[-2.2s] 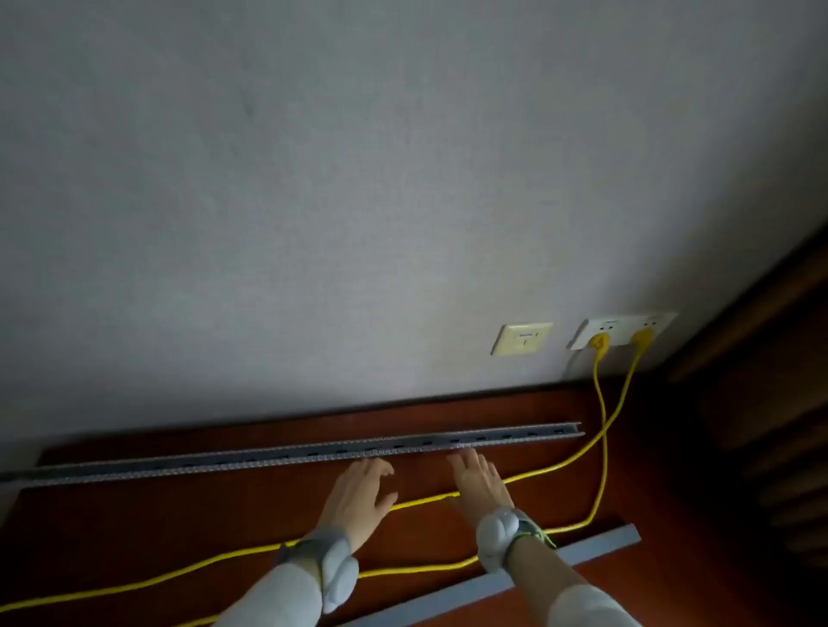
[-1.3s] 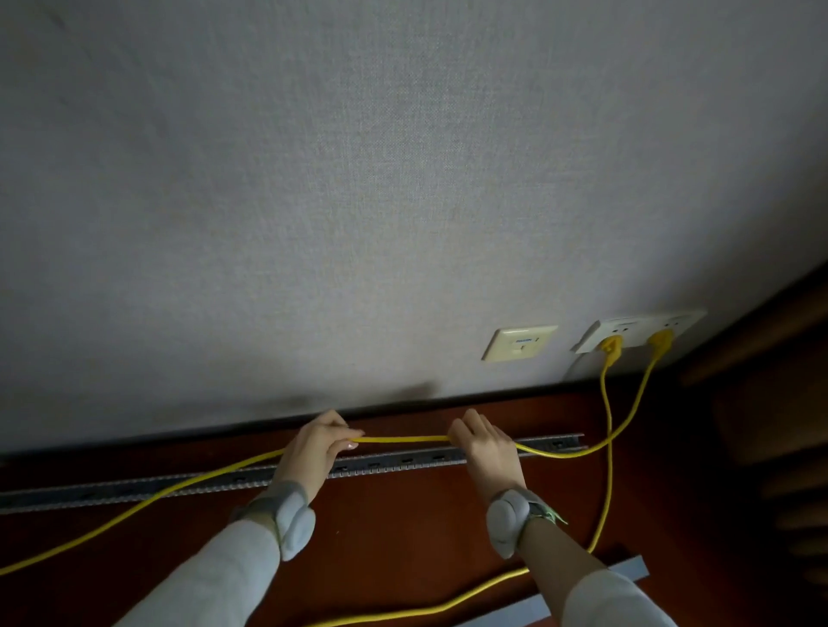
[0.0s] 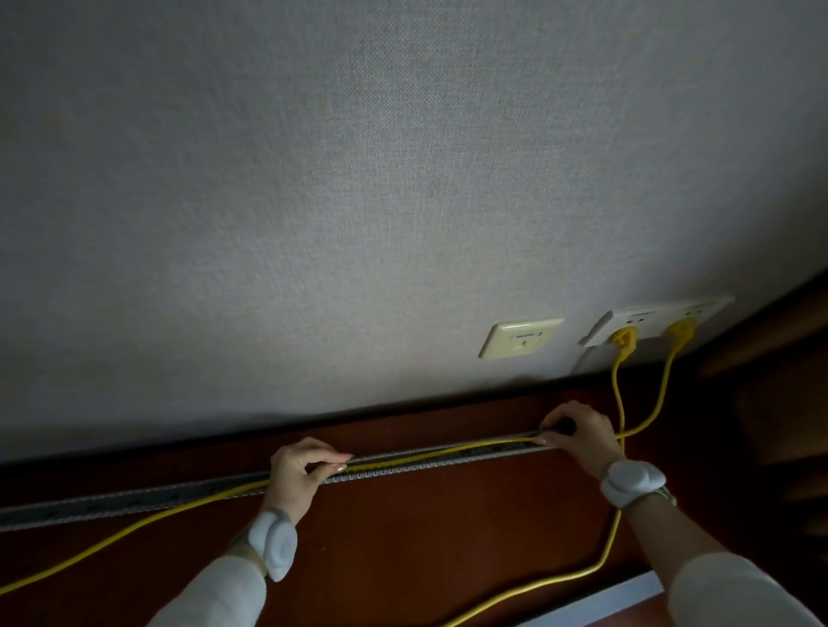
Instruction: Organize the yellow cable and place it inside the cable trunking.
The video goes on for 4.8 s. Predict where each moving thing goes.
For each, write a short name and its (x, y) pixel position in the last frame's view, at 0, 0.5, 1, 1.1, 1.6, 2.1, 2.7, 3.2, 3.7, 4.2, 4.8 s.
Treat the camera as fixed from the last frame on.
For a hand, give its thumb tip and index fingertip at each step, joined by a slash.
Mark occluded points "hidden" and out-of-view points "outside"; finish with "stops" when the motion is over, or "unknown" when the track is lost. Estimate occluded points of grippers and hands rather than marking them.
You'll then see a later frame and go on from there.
yellow power cable: (317, 472) (325, 471) (272, 479) (268, 482) (280, 481) (305, 478) (323, 478) (293, 475) (308, 472) (324, 474) (389, 475)
left hand: (338, 469)/(350, 458) (340, 469)/(348, 459) (244, 484)/(241, 461) (194, 507)/(192, 481) outside outside outside outside outside outside outside
right hand: (537, 444)/(547, 431) (550, 439)/(552, 422) (354, 439)/(344, 423) (267, 471)/(246, 456) (74, 557)/(82, 547) (115, 512)/(108, 513) outside outside outside outside outside

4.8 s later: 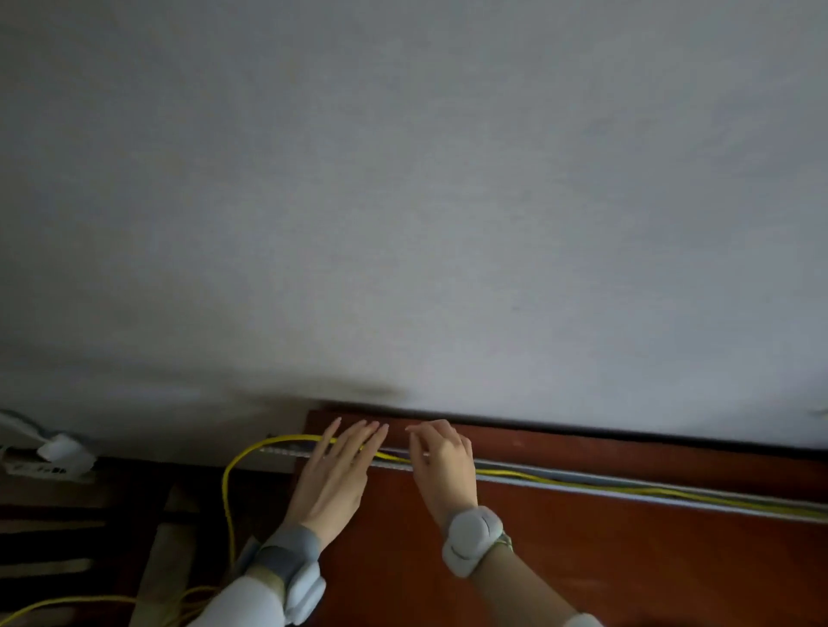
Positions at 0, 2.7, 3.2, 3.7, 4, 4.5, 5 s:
yellow power cable: (621, 490) (457, 464) stops
yellow power cable: hidden (738, 509) (707, 512) (621, 542) (576, 523) (558, 482) (548, 477)
left hand: (350, 485)/(379, 431) (709, 509)/(744, 472) unknown
right hand: (414, 434)/(406, 428) (824, 487)/outside (793, 490)/(811, 481) (662, 504)/(652, 471) (636, 499)/(637, 485) (632, 481)/(646, 481) (574, 475)/(567, 461)

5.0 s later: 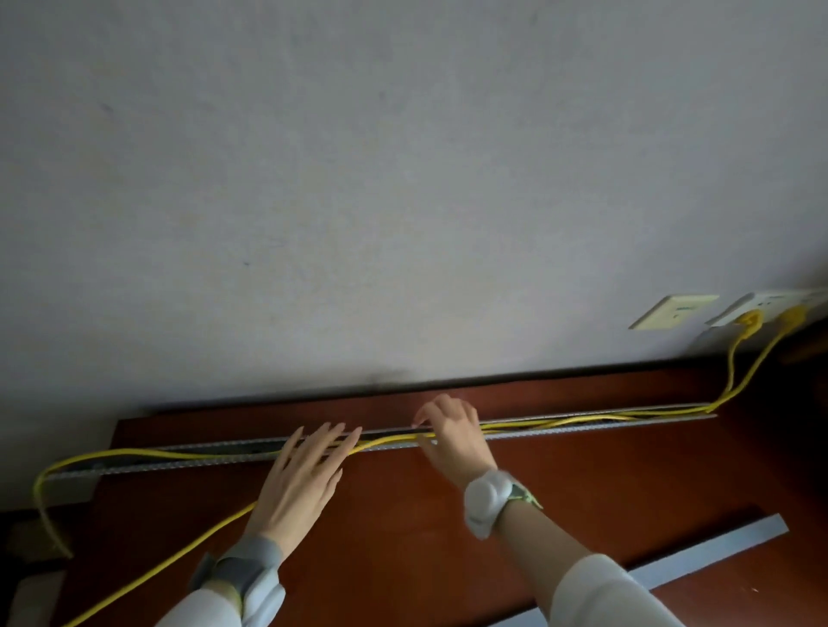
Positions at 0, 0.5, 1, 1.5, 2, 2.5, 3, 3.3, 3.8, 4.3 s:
yellow power cable: (369, 441) (369, 441) (369, 441) (369, 441) (369, 441) (369, 441) (410, 438) (408, 436) (403, 438) (398, 440)
yellow power cable: (369, 445) (430, 435) (425, 432) (430, 434) (407, 433) (386, 439) (378, 441) stops
left hand: (340, 466)/(352, 429) (197, 544)/(204, 507) (139, 461)/(138, 458) (81, 515)/(133, 461) (100, 504)/(117, 465) (84, 531)/(59, 473) (40, 480)/(53, 463) (45, 478)/(57, 470) (81, 462)/(79, 450) (89, 469)/(99, 449)
right hand: (428, 437)/(421, 424) (285, 490)/(288, 476) (287, 444)/(293, 432) (304, 462)/(303, 455) (154, 463)/(157, 441) (127, 484)/(117, 471) (115, 460)/(125, 458) (113, 466)/(132, 444) (94, 460)/(128, 450) (110, 461)/(116, 455)

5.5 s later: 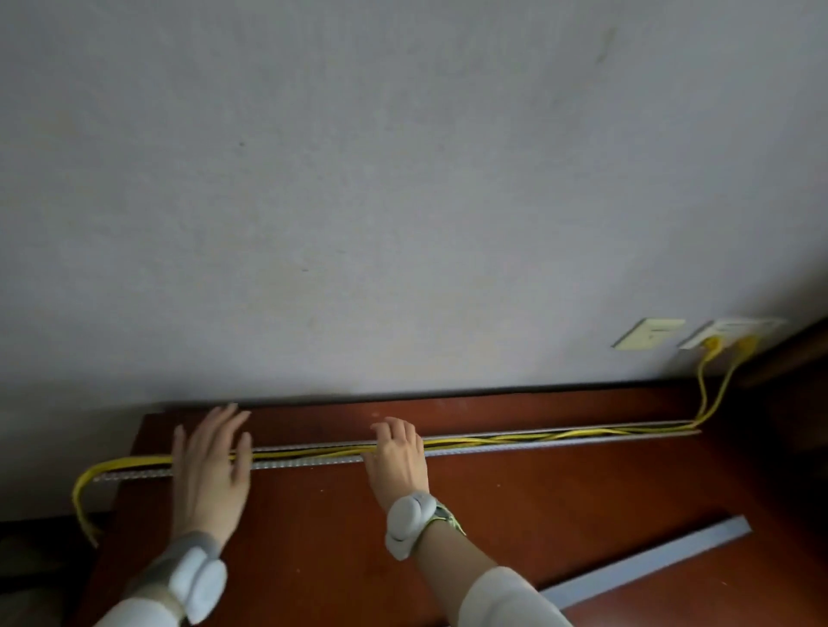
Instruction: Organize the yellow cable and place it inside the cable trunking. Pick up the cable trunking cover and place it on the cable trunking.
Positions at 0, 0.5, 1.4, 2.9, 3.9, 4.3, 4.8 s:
long gray trunking cover: (576, 591) (576, 591) outside (496, 434) (489, 435) (473, 441) (472, 439)
left hand: (244, 435)/(246, 418) (454, 539)/(444, 511) outside/(443, 606) (411, 460)/(410, 440) (421, 470)/(416, 449) (393, 459)/(391, 438) (375, 452)/(379, 432)
right hand: (367, 446)/(374, 421) (524, 537)/(521, 506) (595, 581)/(590, 565) (540, 433)/(531, 425) (545, 446)/(524, 420) (562, 475)/(548, 445) (566, 477)/(552, 444)

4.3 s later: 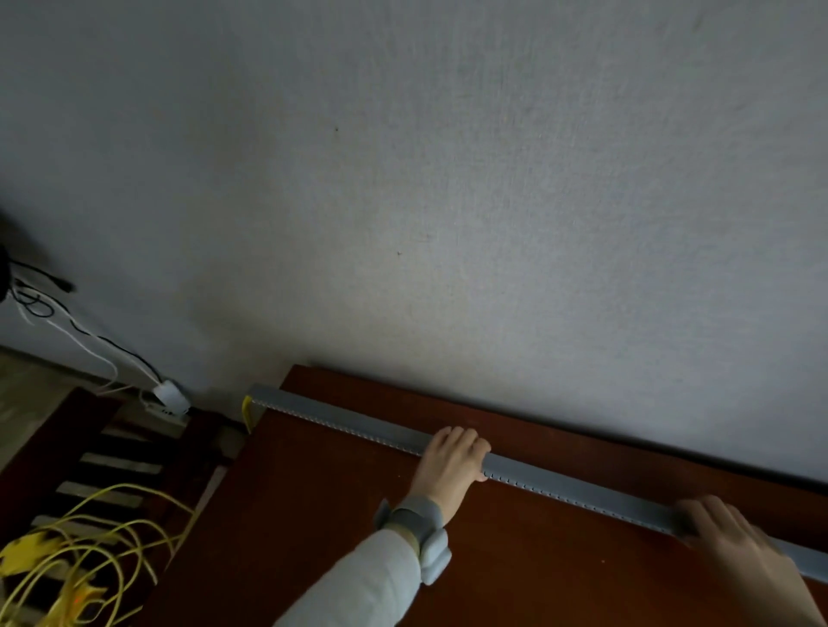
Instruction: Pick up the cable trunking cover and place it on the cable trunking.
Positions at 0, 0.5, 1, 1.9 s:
long gray trunking cover: (556, 486) (553, 483) (555, 458) (550, 450)
left hand: (477, 475)/(480, 451) (460, 461)/(469, 441) (479, 471)/(488, 444) (469, 466)/(481, 434)
right hand: (721, 598)/(704, 545) (726, 604)/(710, 545) (733, 571)/(719, 521) (704, 498)/(692, 475)

